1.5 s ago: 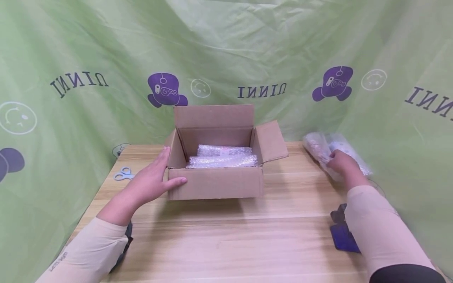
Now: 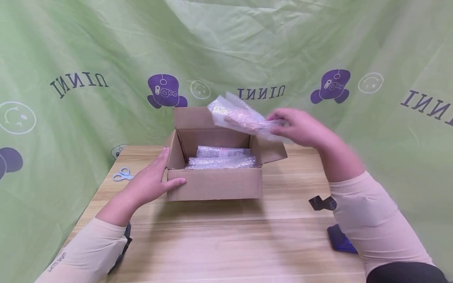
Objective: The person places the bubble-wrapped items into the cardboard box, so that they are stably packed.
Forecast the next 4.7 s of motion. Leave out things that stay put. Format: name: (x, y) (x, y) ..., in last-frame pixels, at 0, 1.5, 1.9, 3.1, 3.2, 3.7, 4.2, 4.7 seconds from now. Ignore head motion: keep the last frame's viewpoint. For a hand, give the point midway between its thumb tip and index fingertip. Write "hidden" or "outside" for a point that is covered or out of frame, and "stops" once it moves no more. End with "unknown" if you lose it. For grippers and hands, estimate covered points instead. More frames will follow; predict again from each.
bubble-wrapped pink-orange item: (244, 119) (211, 161) (215, 161) stops
bubble-wrapped white and yellow item: (347, 159) (347, 159) (347, 159) (342, 157) (342, 157) (341, 157) (333, 150) (308, 111)
right hand: (269, 127) (235, 159) (255, 127) unknown

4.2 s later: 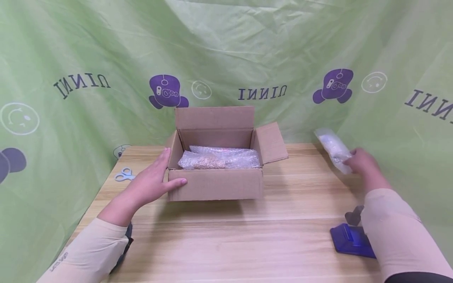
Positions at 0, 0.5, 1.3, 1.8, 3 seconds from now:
bubble-wrapped white and yellow item: (335, 150) (310, 111) (244, 116) (224, 138) (219, 146)
right hand: (352, 159) (325, 124) (268, 121) (247, 133) (235, 150)

